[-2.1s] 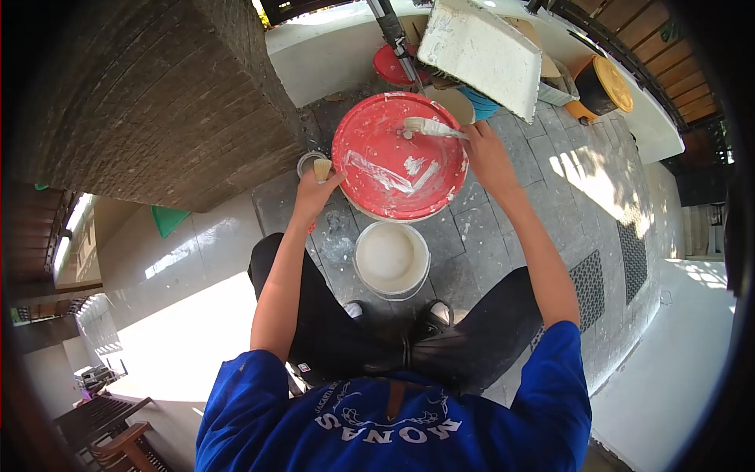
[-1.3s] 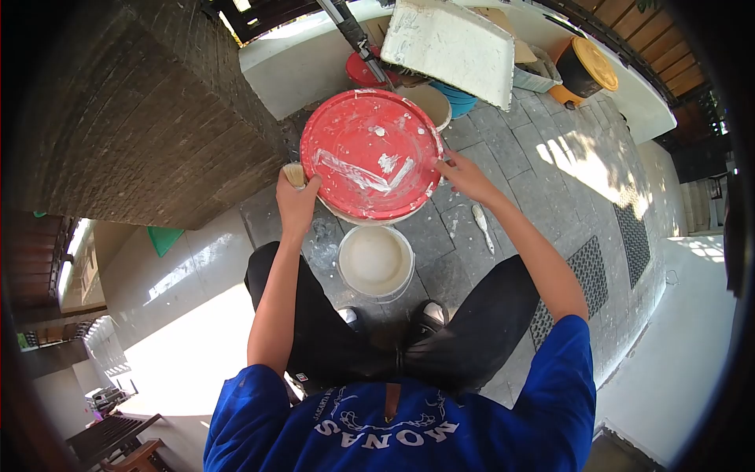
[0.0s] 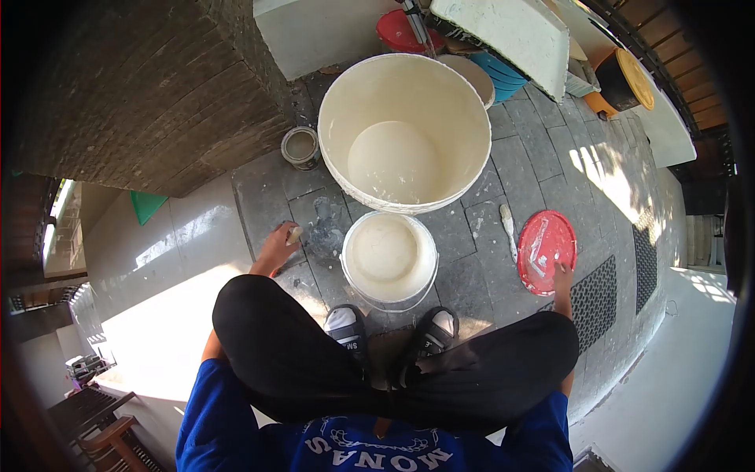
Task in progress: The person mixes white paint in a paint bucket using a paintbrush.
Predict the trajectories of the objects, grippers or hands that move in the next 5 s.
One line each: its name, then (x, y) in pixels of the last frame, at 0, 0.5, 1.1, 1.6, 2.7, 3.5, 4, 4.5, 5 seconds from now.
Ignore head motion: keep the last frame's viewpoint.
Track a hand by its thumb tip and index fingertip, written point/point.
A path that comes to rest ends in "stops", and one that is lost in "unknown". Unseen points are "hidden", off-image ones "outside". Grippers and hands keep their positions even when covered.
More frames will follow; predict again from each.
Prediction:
red bucket lid: (546, 251) (537, 269) stops
large blue and white paint bucket: (405, 135) (408, 137) (416, 167) (415, 178) (499, 237) (490, 237) (472, 243) (456, 266) (384, 276)
small white paint bucket: (388, 257) (388, 257) (388, 257) (331, 246) (370, 164) (363, 162) stops
left hand: (300, 246)/(296, 228) (300, 140)/(330, 157) (355, 246)/(343, 222) (291, 258)/(294, 234) (338, 178)/(333, 163) (335, 213)/(334, 213) (335, 274)/(358, 241) (396, 258)/(374, 230) (389, 228)/(377, 199)
right hand: (555, 263)/(558, 262) (475, 131)/(468, 140) (486, 150)/(477, 152) (487, 161)/(479, 162) (554, 276)/(550, 272) (569, 239)/(554, 236) (563, 254)/(543, 248) (561, 206)/(545, 217) (547, 190)/(550, 206)

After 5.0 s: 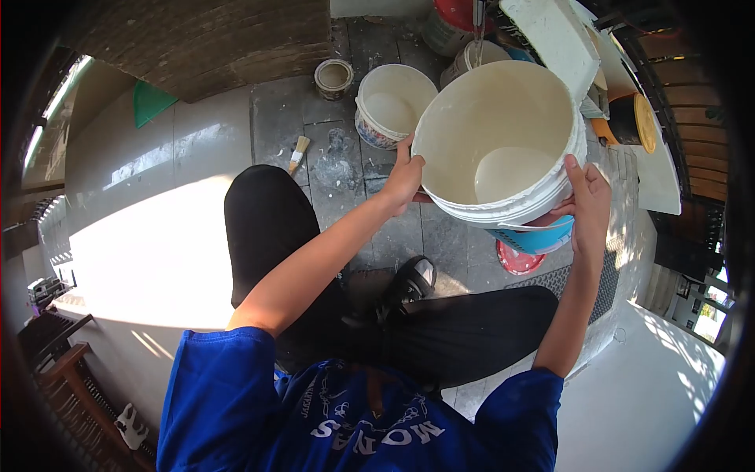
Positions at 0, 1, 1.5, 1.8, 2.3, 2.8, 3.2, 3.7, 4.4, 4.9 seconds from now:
large blue and white paint bucket: (500, 151) (486, 115) (488, 116) (494, 117) (477, 103) (473, 99) (472, 101) (475, 103) (473, 95) (478, 87)
left hand: (422, 160)/(412, 135) (428, 144)/(415, 129) (429, 143)/(419, 125) (440, 153)/(430, 132) (430, 149)/(415, 126) (429, 149)/(412, 129) (426, 149)/(410, 129) (425, 151)/(413, 134) (427, 148)/(419, 136) (428, 146)/(420, 135)
right hand: (568, 156)/(563, 172) (543, 105)/(545, 125) (543, 105)/(547, 121) (536, 87)/(544, 105) (511, 72)/(529, 93) (503, 67)/(516, 84) (501, 67)/(513, 84) (505, 67)/(517, 84) (498, 63)/(511, 81) (484, 59)/(506, 74)

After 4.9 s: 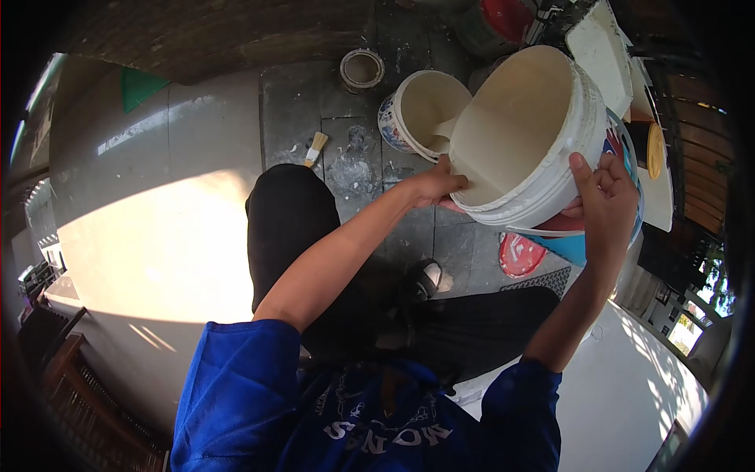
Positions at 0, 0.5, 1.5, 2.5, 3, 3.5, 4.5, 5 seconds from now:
large blue and white paint bucket: (543, 149) (540, 140) (537, 134) (528, 141) (537, 142) (535, 142) (530, 151) (533, 157)
left hand: (472, 184)/(459, 160) (471, 178)/(457, 151) (469, 174)/(455, 151) (467, 178)/(452, 145) (474, 180)/(460, 151) (470, 181)/(455, 154) (481, 182)/(464, 159) (495, 189)/(474, 165)
right hand: (575, 154)/(584, 166) (573, 146)/(582, 156) (578, 142)/(585, 154) (597, 162)/(594, 168) (592, 158)/(593, 162) (584, 150)/(586, 159) (608, 184)/(593, 190) (606, 194)/(589, 189)

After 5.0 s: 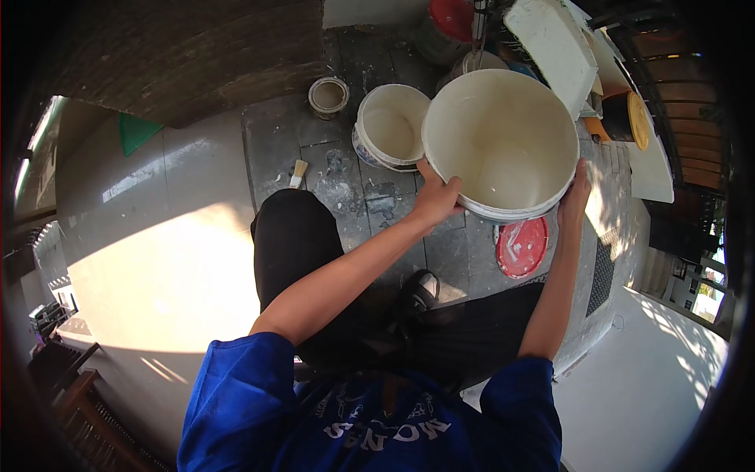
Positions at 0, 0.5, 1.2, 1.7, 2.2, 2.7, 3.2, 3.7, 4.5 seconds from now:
red bucket lid: (521, 245) (521, 245) (521, 245) (521, 245) (519, 242) (518, 242) (581, 238) (589, 198) (507, 191)
large blue and white paint bucket: (500, 146) (501, 153) (507, 166) (495, 185) (497, 193) stops
left hand: (458, 180)/(437, 162) (469, 192)/(440, 169) (480, 205)/(451, 167) (472, 214)/(453, 169) (480, 224)/(457, 184) (481, 223)/(458, 182) (478, 235)/(451, 182) (435, 274)/(409, 262) (441, 267)/(419, 248)
right hand: (581, 163)/(564, 164) (575, 168)/(556, 166) (572, 194)/(555, 188) (550, 228)/(528, 226) (515, 266)/(518, 275) (516, 272)/(513, 274) (602, 250)/(611, 245) (619, 240)/(617, 233) (570, 212)/(571, 203)

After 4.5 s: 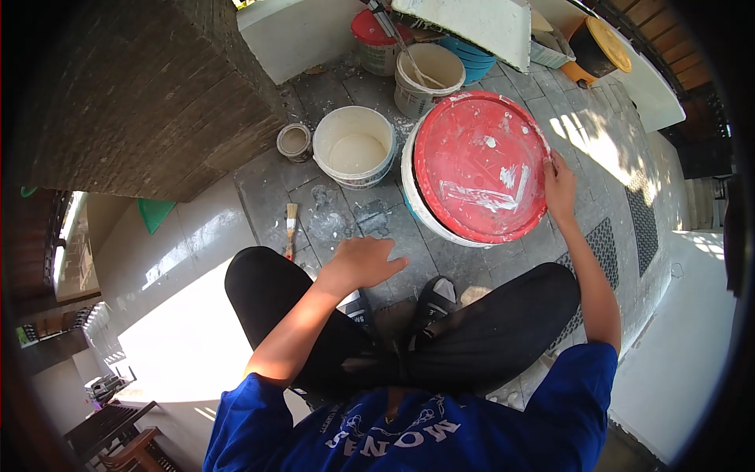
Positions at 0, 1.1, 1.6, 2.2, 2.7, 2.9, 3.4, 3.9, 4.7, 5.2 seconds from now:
red bucket lid: (483, 166) (478, 170) (475, 169) (488, 153) (366, 3) outside (310, 21) (313, 38) (323, 55) (310, 36)
large blue and white paint bucket: (470, 177) (470, 177) (466, 175) (475, 176) (372, 37) (320, 19) (318, 43) (320, 57) (332, 84) (321, 72)
left hand: (406, 261)/(387, 249) (424, 250)/(403, 233) (439, 216)/(419, 213) (417, 176)/(402, 180) (220, 33)/(243, 39) (191, 34)/(209, 32) (236, 60)/(238, 58) (258, 78)/(263, 77) (290, 85)/(300, 103) (275, 62)/(281, 79)
right hand: (549, 159)/(550, 150) (537, 154)/(540, 149) (535, 153)/(524, 159) (575, 156)/(558, 156) (518, 17)/(498, 30) outside/(429, 3) (391, 13)/(387, 21) (380, 21)/(377, 32) (373, 46)/(372, 60) (362, 26)/(359, 42)

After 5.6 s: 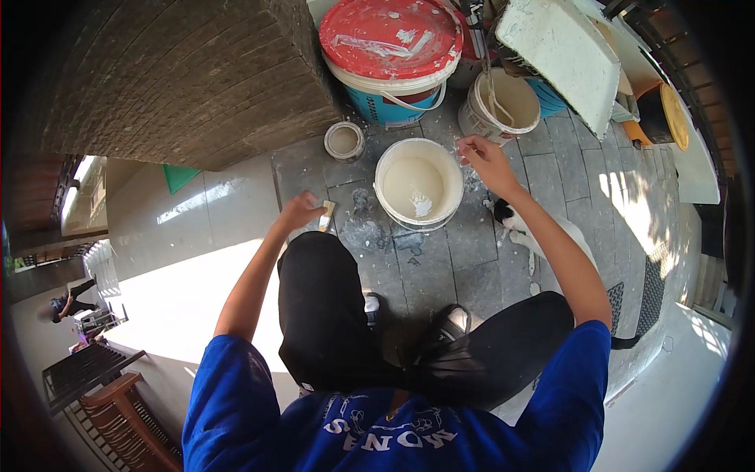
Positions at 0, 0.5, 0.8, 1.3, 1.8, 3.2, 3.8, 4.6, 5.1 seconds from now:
small white paint bucket: (418, 183) (418, 183) (418, 183) (398, 197) (353, 213) (377, 199) stops
paintbrush with tan bristles and red-tipped handle: (324, 218) (324, 226) (320, 222) (278, 256) (264, 204) (252, 155) (250, 162) (239, 174) (274, 170)
small open paint can: (344, 142) (344, 142) (344, 142) (344, 142) (344, 142) (340, 144) (338, 141) (312, 154) (317, 184)
left hand: (323, 211)/(313, 199) (326, 249)/(319, 243) (325, 248)/(319, 242) (289, 274)/(286, 265) (278, 229)/(274, 217) (262, 177)/(266, 188) (251, 186)/(248, 199) (257, 173)/(267, 176) (275, 169)/(313, 167)
right hand: (463, 147)/(459, 146) (540, 186)/(541, 184) (537, 195)/(539, 191) (424, 203)/(434, 207) (355, 230)/(366, 229) (354, 147)/(365, 140) (339, 164)/(345, 119) (330, 178)/(310, 116) (326, 229)/(315, 137)

